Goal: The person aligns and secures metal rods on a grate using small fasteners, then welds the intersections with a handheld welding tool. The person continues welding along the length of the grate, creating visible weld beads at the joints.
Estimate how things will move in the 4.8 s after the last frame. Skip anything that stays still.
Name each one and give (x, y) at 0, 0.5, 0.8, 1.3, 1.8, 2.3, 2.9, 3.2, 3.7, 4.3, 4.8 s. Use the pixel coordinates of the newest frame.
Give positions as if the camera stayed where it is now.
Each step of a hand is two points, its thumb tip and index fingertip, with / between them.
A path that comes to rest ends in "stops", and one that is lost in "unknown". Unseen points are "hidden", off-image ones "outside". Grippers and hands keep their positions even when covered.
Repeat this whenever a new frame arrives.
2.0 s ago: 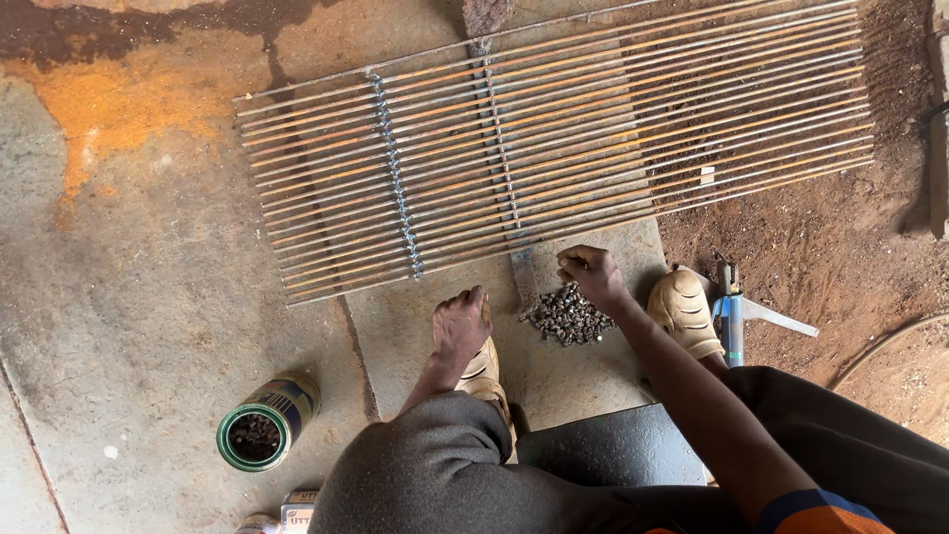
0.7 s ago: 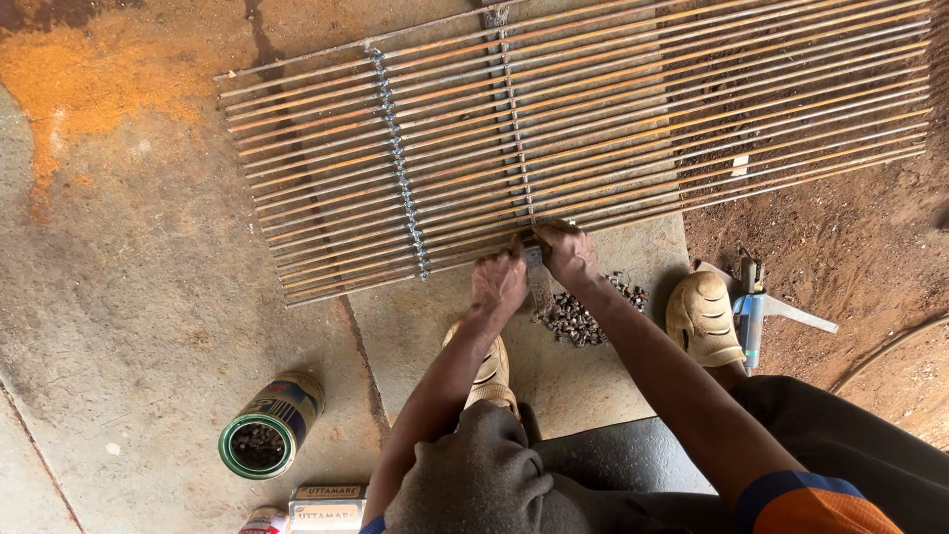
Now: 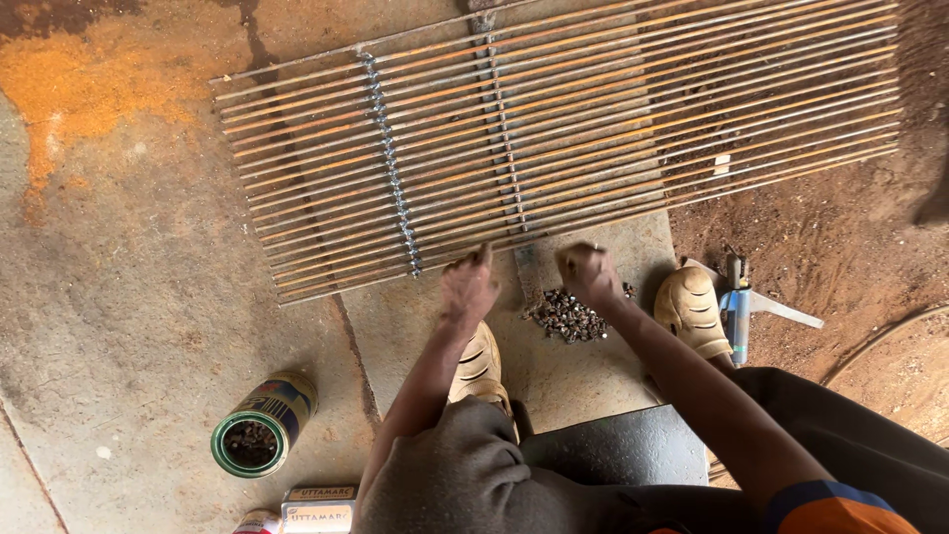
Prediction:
small metal spacer piece: hidden hidden hidden (558, 250) (529, 235) (528, 235) hidden hidden hidden hidden hidden
small metal spacer piece: hidden hidden hidden hidden hidden hidden hidden hidden (566, 263) (531, 240) (528, 237)
left hand: (495, 269)/(488, 230) (482, 277)/(474, 244) (480, 272)/(474, 254) (490, 283)/(480, 250) (510, 284)/(505, 233) (515, 272)/(508, 235) (507, 255)/(503, 233) (493, 263)/(483, 251) (493, 296)/(487, 294) (496, 303)/(491, 293) (497, 303)/(493, 293)
right hand: (555, 243)/(548, 254) (555, 286)/(546, 287) (550, 288)/(554, 286) (564, 239)/(555, 238) (527, 226)/(525, 224) (522, 229)/(518, 224) (540, 244)/(538, 250) (548, 280)/(546, 287) (563, 254)/(559, 253) (533, 239)/(530, 233) (530, 243)/(520, 235)

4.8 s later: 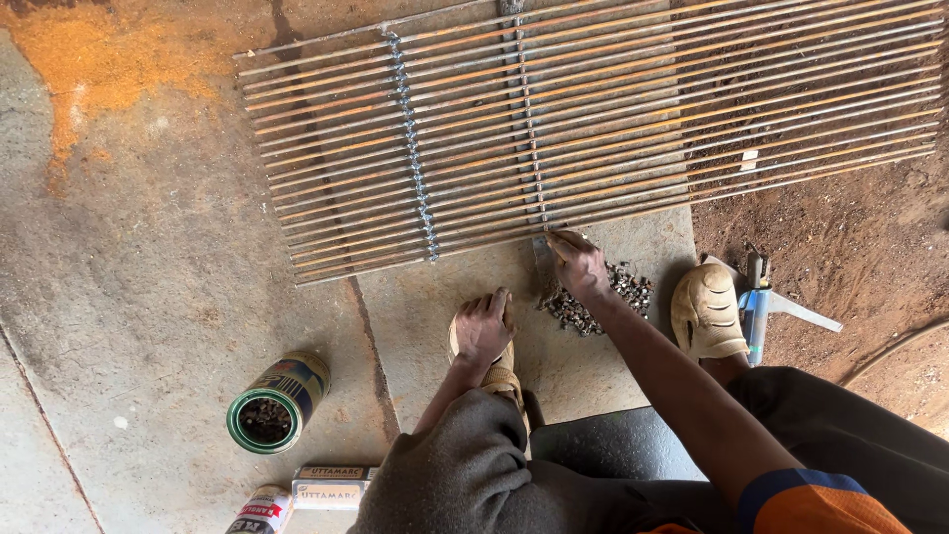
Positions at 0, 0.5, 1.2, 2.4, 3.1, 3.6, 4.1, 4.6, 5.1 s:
blue welding electrode holder: (756, 303) (756, 303) (756, 303) (859, 270) (665, 106) (591, 41) (576, 71) (573, 62) (571, 64)
left hand: (511, 292)/(508, 282) (512, 298)/(508, 280) (381, 317)/(375, 310) (415, 307)/(410, 299) (656, 230)/(633, 162) (622, 149)/(597, 94) (610, 154)/(595, 116) (605, 148)/(588, 114) (602, 142)/(584, 113)
right hand: (547, 233)/(538, 224) (587, 223)/(583, 217) (739, 313)/(758, 302) (848, 287)/(842, 272) (666, 151)/(663, 100) (614, 85)/(615, 19) (583, 103)/(581, 38) stops

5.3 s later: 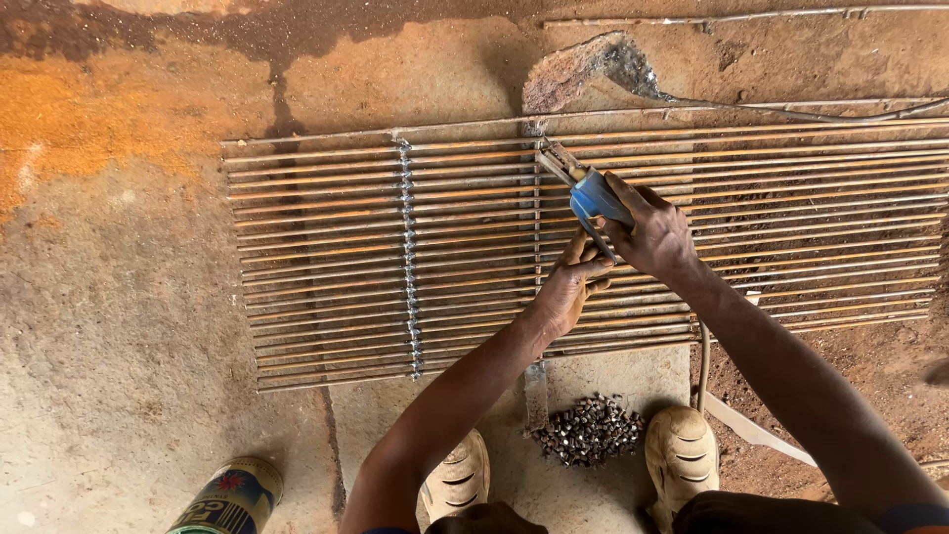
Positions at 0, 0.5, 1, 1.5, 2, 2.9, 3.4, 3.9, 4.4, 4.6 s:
right hand: (599, 217)/(604, 163) (602, 219)/(609, 165) (599, 215)/(609, 163) (602, 215)/(611, 163) (604, 211)/(612, 161) (601, 211)/(595, 188) (608, 223)/(609, 172) (585, 197)/(586, 199) (597, 216)/(607, 167) (599, 214)/(605, 164)

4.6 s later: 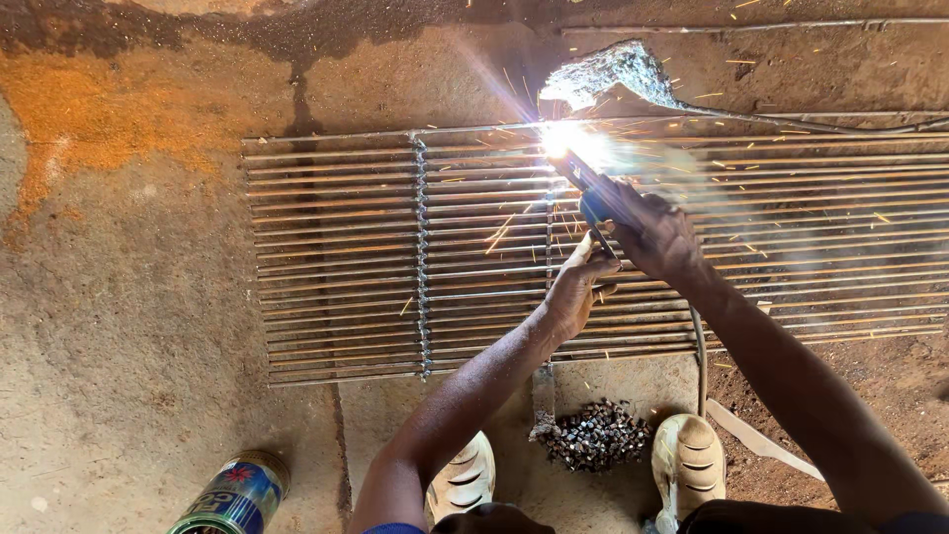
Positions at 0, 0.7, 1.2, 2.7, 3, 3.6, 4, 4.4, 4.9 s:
blue welding electrode holder: (599, 202) (597, 199) (607, 200) (601, 188) (599, 189) (597, 186) (597, 186) (613, 197) (629, 201)
left hand: (616, 262)/(608, 226) (613, 259)/(603, 220) (624, 263)/(615, 225) (621, 248)/(606, 217) (616, 250)/(612, 219) (614, 252)/(607, 217) (613, 251)/(608, 215) (627, 267)/(607, 220) (635, 287)/(616, 230)
right hand: (614, 226)/(621, 178) (609, 225)/(615, 175) (619, 225)/(630, 172) (620, 215)/(625, 164) (613, 214)/(621, 164) (607, 210)/(614, 160) (614, 204)/(598, 159) (620, 221)/(629, 166) (632, 221)/(632, 193)

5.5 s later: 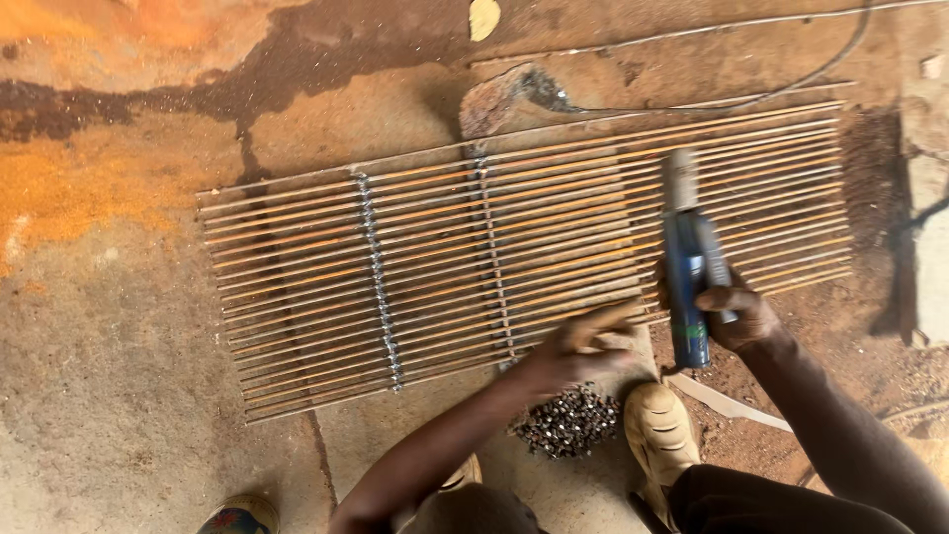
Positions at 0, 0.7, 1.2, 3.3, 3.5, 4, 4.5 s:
blue welding electrode holder: (688, 255) (874, 316) outside hidden (687, 232) (702, 266) (714, 281)
left hand: (625, 356)/(632, 297) (325, 422)/(328, 383) (287, 505)/(275, 463) outside outside outside (392, 530)/outside
right hand: (702, 306)/(665, 270) (841, 332)/(818, 332) outside unknown

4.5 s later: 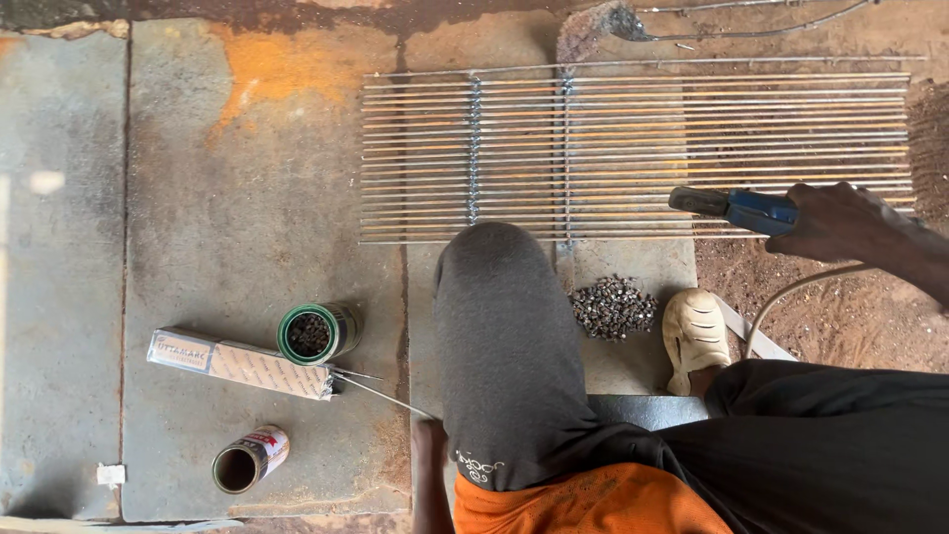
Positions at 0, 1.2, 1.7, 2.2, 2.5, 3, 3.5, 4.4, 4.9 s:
blue welding electrode holder: (752, 209) (720, 214) (790, 289) (803, 291) (800, 290) (787, 283) (793, 321) (609, 243) (609, 241)
welding electrode rod: (389, 399) (302, 472) (467, 228) (477, 215) (412, 249) (433, 185) (708, 132) (586, 125) (586, 127)
left hand: (440, 406)/(430, 416) (365, 410)/(359, 409) (552, 233)/(535, 207) (581, 219)/(566, 194) (601, 228)/(586, 208) (628, 206)/(608, 157) (761, 387)/(764, 367) (630, 279)/(598, 265) (632, 281)/(599, 260)
right hand: (770, 248)/(801, 217) (735, 258)/(748, 222) (814, 354)/(768, 302) (807, 357)/(779, 329) (799, 356)/(778, 329) (809, 357)/(764, 281) (734, 387)/(846, 310) (618, 288)/(636, 236) (608, 292)/(634, 233)

